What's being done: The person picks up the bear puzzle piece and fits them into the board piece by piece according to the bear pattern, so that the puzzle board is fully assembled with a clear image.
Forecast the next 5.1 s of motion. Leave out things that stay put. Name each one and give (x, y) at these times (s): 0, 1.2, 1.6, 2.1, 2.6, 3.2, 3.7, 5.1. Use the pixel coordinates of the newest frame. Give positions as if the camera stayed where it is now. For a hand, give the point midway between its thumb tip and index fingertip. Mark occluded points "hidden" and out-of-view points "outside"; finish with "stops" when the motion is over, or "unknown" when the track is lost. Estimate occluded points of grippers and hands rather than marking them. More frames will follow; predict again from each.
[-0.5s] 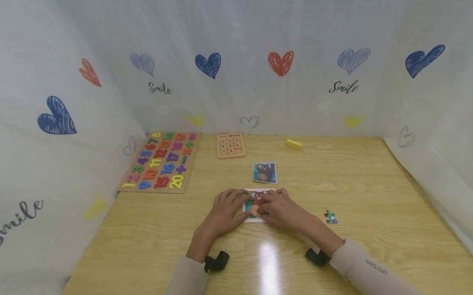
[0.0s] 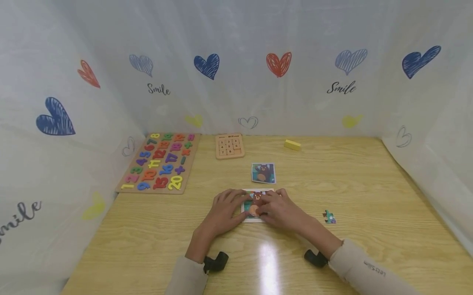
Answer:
teal and brown jigsaw piece: (330, 217) (330, 217) (330, 217) (330, 217) (330, 217) (331, 217) (330, 217) (311, 209)
right hand: (256, 219) (257, 219) (276, 213) (307, 211) (324, 213) (330, 219) (328, 220) (309, 213)

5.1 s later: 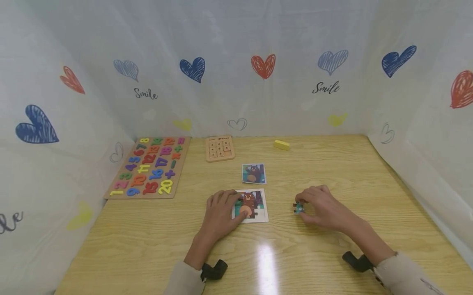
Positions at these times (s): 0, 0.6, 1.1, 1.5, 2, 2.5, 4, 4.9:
teal and brown jigsaw piece: (299, 207) (290, 208) (284, 208) (278, 208) (274, 209) (269, 210) (260, 212) (258, 212)
right hand: (298, 212) (288, 210) (282, 211) (276, 211) (272, 211) (267, 212) (259, 213) (257, 216)

